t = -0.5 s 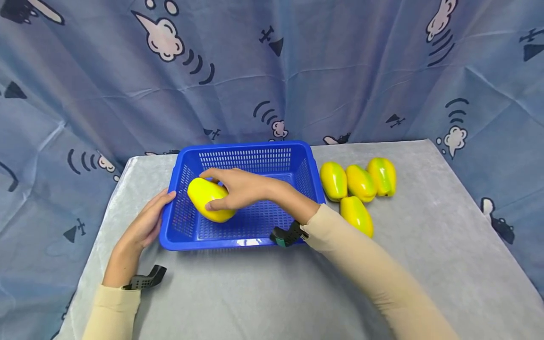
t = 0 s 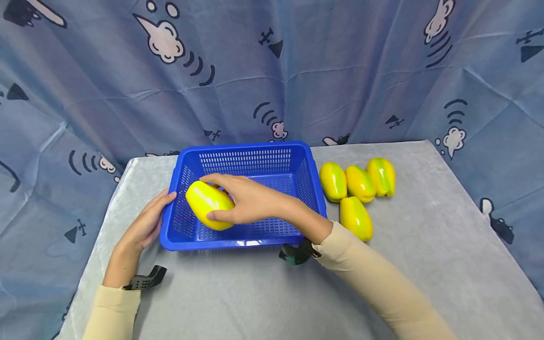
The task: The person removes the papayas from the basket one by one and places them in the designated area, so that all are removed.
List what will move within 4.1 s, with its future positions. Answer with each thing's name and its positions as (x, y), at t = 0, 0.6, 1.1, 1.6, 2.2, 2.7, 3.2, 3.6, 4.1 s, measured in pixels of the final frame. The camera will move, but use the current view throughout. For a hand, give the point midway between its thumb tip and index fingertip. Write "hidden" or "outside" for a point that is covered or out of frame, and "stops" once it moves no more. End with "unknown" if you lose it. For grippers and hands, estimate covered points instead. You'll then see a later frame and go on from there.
yellow-green papaya: (211, 206) (226, 207) (254, 197) (285, 190) (302, 191) (317, 189) (336, 190) (351, 190) (371, 188)
right hand: (214, 199) (231, 198) (262, 188) (294, 180) (311, 181) (327, 180) (347, 180) (364, 182) (384, 183)

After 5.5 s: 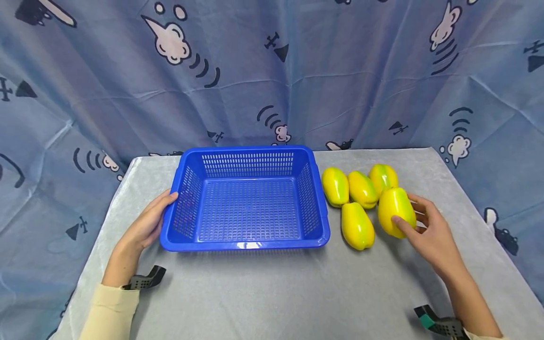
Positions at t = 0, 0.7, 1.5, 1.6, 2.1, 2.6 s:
yellow-green papaya: (397, 212) (391, 221) (389, 223) stops

